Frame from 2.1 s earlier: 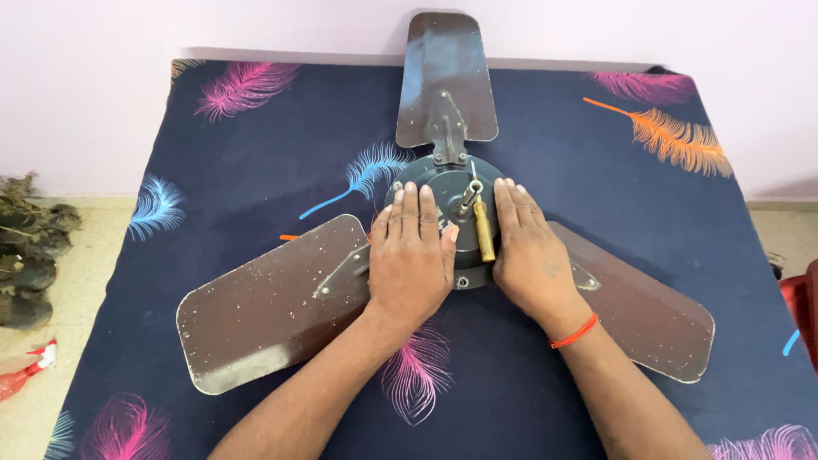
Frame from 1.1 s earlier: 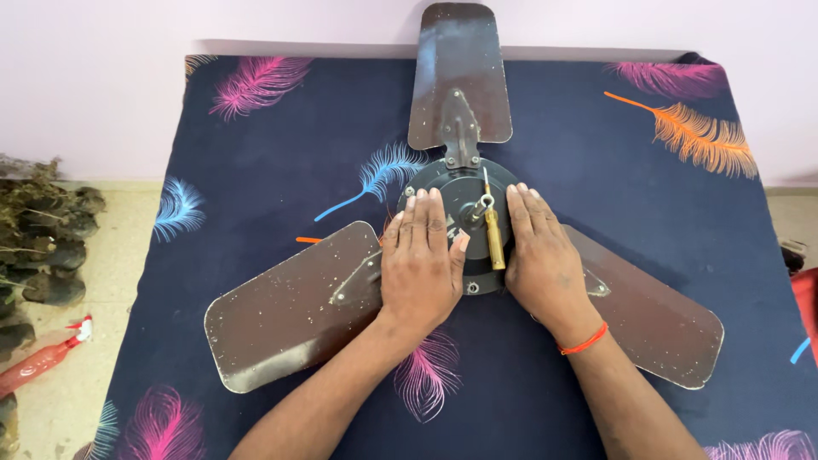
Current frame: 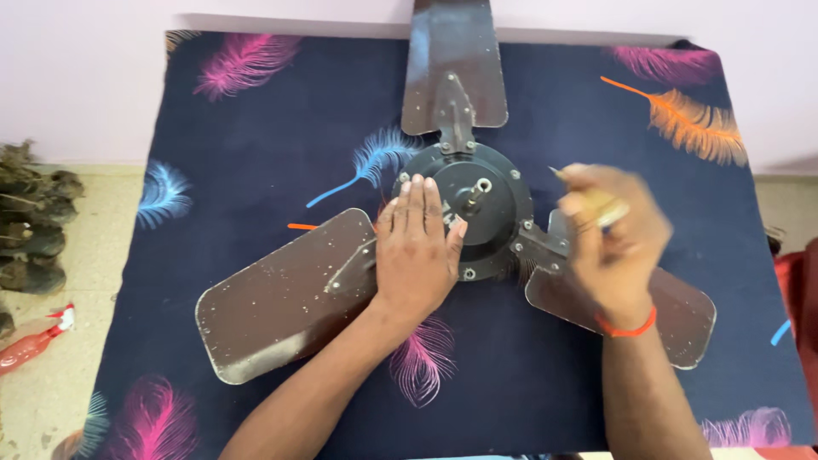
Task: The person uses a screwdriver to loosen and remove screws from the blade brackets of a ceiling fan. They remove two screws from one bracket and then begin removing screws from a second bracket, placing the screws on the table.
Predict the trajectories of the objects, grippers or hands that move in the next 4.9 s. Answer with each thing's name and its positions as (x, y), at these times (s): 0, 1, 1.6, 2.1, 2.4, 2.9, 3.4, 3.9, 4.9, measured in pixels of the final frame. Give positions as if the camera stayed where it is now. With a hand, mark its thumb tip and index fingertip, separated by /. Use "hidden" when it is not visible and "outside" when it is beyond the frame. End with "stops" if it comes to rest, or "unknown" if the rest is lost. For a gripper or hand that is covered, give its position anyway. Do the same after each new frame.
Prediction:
yellow-handled screwdriver: (593, 202) (574, 179) (568, 190) (569, 195) (569, 197) stops
left hand: (461, 225)/(428, 181) (478, 219)/(456, 172) stops
right hand: (561, 195)/(571, 175) (557, 183)/(602, 146) (571, 189)/(589, 164) (566, 194)/(593, 179) (555, 199)/(589, 181) (562, 199)/(590, 186) (589, 195)/(595, 181) (571, 193)/(592, 183) (578, 194)/(597, 181)

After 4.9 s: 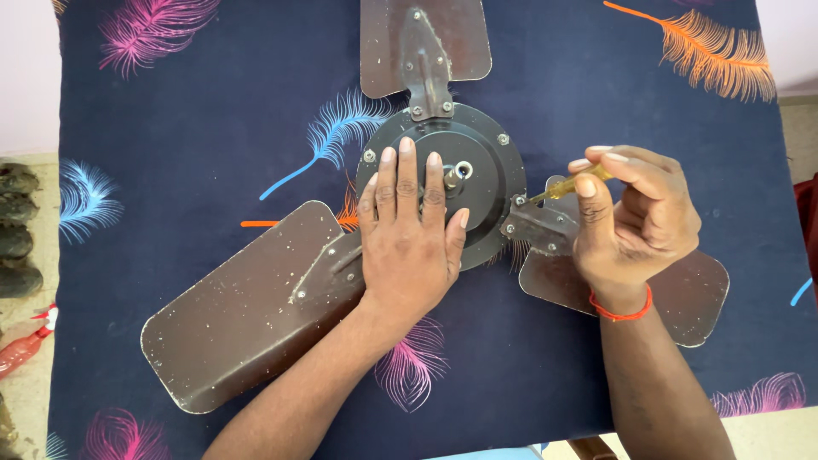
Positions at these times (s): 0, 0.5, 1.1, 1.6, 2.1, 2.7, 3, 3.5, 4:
right hand: (580, 178)/(606, 160) (573, 177)/(618, 162) (573, 178)/(611, 167) (572, 180)/(619, 172) (593, 183)/(622, 169) (579, 171)/(615, 162) (569, 180)/(611, 161) (563, 180)/(592, 156) (567, 183)/(602, 163)

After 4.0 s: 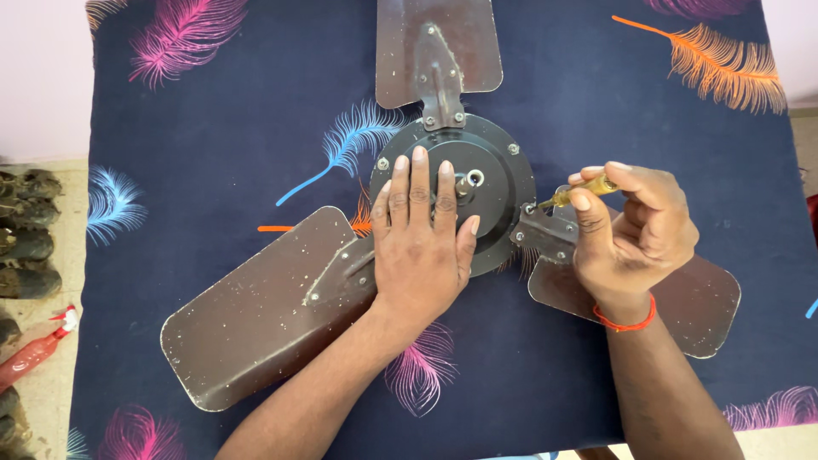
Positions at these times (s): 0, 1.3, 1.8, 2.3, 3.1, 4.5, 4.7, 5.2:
left hand: (473, 219)/(443, 164) (474, 220)/(444, 164) (473, 218)/(443, 164) (490, 226)/(443, 161) (464, 260)/(397, 145) (459, 260)/(393, 151) stops
right hand: (572, 192)/(607, 172) (565, 195)/(605, 180) (569, 193)/(605, 182) (570, 187)/(597, 166) (588, 185)/(622, 145) (584, 179)/(621, 162) (578, 184)/(614, 177) (569, 192)/(602, 174)

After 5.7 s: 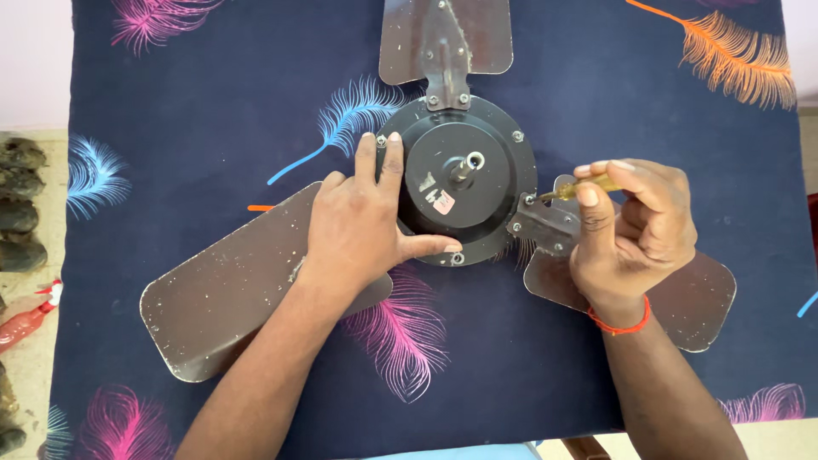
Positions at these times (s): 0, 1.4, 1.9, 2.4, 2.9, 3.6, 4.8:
yellow-handled screwdriver: (576, 189) (578, 191) (588, 188) (587, 200) (589, 194) (588, 188) (569, 205)
right hand: (581, 186)/(616, 165) (589, 190)/(624, 171) (597, 189)/(635, 177) (586, 195)/(629, 183) (599, 194)/(644, 176) (592, 189)/(639, 175) (523, 205)/(542, 187)

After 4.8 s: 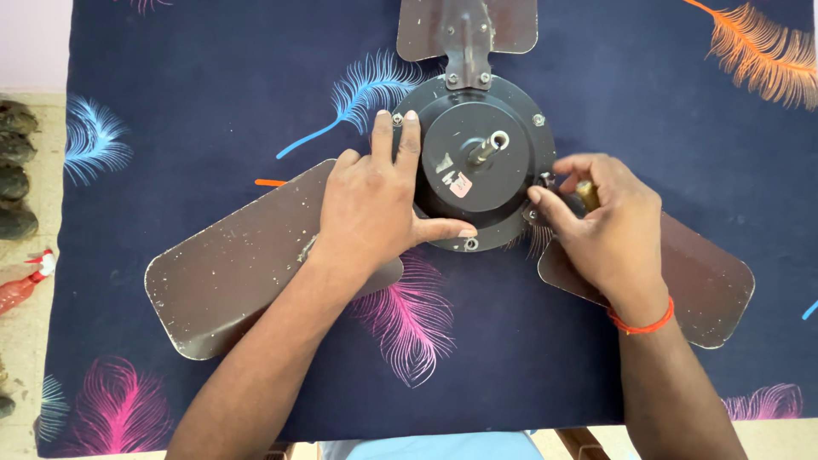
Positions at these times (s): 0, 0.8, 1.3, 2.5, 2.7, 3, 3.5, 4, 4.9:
yellow-handled screwdriver: (587, 194) (535, 261) (592, 197) (589, 213) (587, 221) (599, 219) (595, 211) stops
small silver screw: (546, 178) (468, 295) stops
right hand: (539, 192)/(559, 175) (503, 282)/(497, 234) (598, 194)/(640, 173) (576, 215)/(618, 194) (564, 215)/(622, 203) (578, 213)/(650, 200) (600, 205)/(656, 191) (603, 205)/(647, 195) (609, 205)/(649, 195)

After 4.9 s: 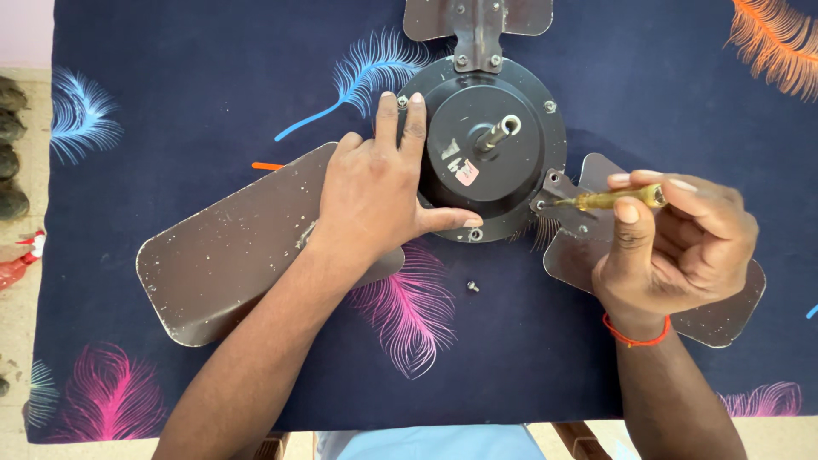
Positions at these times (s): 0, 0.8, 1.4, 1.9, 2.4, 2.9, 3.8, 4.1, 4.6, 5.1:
yellow-handled screwdriver: (608, 199) (606, 202) (601, 176) (589, 172) (588, 162) (608, 167) (608, 177) (611, 170) (612, 173) (622, 177)
left hand: (473, 228)/(408, 95) (477, 220)/(416, 87) (498, 210)/(448, 92) (500, 215)/(445, 70) (502, 209)/(450, 70) (500, 209)/(450, 67) (502, 204)/(451, 62) (504, 202)/(454, 63) (504, 206)/(453, 67) (505, 209)/(455, 68)
right hand: (626, 196)/(667, 186) (635, 200)/(666, 188) (622, 174)/(649, 150) (569, 170)/(605, 149) (566, 157)/(603, 135) (606, 169)/(652, 132) (621, 164)/(659, 147) (618, 165)/(656, 141) (610, 161)/(646, 131) (608, 170)/(658, 146)

